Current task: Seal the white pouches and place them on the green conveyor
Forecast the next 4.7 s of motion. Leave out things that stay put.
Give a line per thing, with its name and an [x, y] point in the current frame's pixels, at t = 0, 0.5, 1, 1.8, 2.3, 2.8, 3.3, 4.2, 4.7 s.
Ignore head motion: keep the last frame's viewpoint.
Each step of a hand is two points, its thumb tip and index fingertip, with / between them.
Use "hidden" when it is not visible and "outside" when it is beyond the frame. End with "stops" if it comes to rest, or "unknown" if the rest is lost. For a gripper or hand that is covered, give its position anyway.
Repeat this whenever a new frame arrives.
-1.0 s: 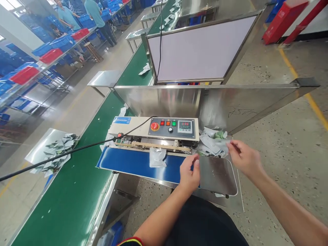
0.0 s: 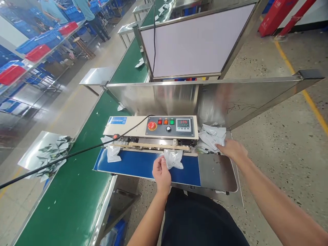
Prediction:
white pouch: [173, 159] [147, 157] [147, 157] [147, 157] hidden hidden hidden hidden hidden
white pouch: [215, 143] [246, 172] [200, 163] [103, 154] [103, 154] [103, 154] [103, 154] hidden hidden
white pouch: hidden hidden hidden [222, 145] [209, 167] [184, 159] [156, 159] stops
white pouch: hidden hidden hidden hidden hidden hidden [206, 143] [216, 182] [211, 170]
left hand: [165, 158]/[166, 156] [217, 159]/[219, 158] [192, 153]/[192, 158] [216, 157]/[215, 145] [205, 160]/[203, 163] [177, 152]/[174, 153] [199, 161]/[201, 160] [212, 170]/[217, 169] [195, 163]/[203, 162]
right hand: [216, 144]/[220, 146] [226, 149]/[232, 159] [202, 154]/[203, 159] unknown

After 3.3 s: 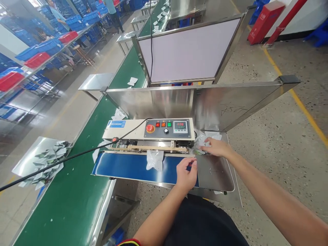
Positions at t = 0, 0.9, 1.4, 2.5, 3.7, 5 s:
white pouch: [203, 143] [212, 180] [207, 169] [160, 159] [160, 159] hidden
white pouch: hidden hidden hidden [215, 143] [181, 161] [119, 157]
white pouch: hidden hidden hidden hidden [209, 144] [197, 160]
left hand: [196, 161]/[198, 160] [209, 169]/[214, 169] [192, 163]/[200, 163] [191, 162]/[191, 158] [173, 154]/[174, 157] [189, 153]/[186, 157]
right hand: [200, 146]/[204, 145] [222, 168]/[216, 164] [213, 171]/[208, 170] [216, 141]/[220, 145] [210, 145]/[212, 148] [201, 155]/[201, 159]

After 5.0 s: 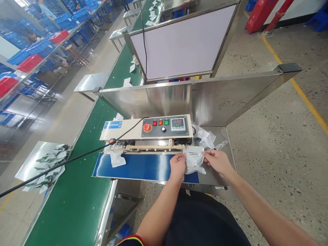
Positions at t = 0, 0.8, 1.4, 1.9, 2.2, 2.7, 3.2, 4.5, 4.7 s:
white pouch: [194, 159] [94, 161] [94, 161] [94, 161] [94, 161] hidden hidden hidden hidden
white pouch: hidden [221, 155] [209, 163] [177, 160] [160, 159] [136, 159] [136, 159] hidden hidden
white pouch: hidden hidden hidden [207, 139] [203, 140] [220, 161] [194, 161] [147, 154] [147, 154]
white pouch: hidden hidden hidden hidden hidden hidden hidden [238, 192] [211, 175]
left hand: [187, 151]/[185, 154] [210, 158]/[207, 147] [198, 155]/[198, 166] [166, 153]/[167, 155] [168, 160]/[170, 159] [209, 156]/[214, 155] [184, 152]/[186, 156] [241, 200]/[232, 160] [217, 174]/[209, 170]
right hand: [200, 152]/[201, 156] [221, 147]/[231, 149] [215, 157]/[214, 164] [202, 143]/[205, 148] [206, 139]/[210, 141] [220, 147]/[223, 155] [195, 149]/[198, 154] [233, 187]/[227, 172] [212, 143]/[211, 147]

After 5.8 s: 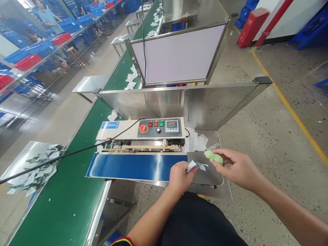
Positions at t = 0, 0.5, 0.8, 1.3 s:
white pouch: [196, 166] [199, 171] [199, 177] [206, 180]
small light green toy: [214, 157] [216, 183] [215, 181] [212, 181]
left hand: [194, 167]/[193, 174] [195, 172]/[200, 173] [192, 179]/[201, 178] [216, 188]/[212, 183]
right hand: [212, 161]/[211, 155] [215, 183]/[212, 179] [214, 178]/[217, 181] [209, 190]/[208, 175]

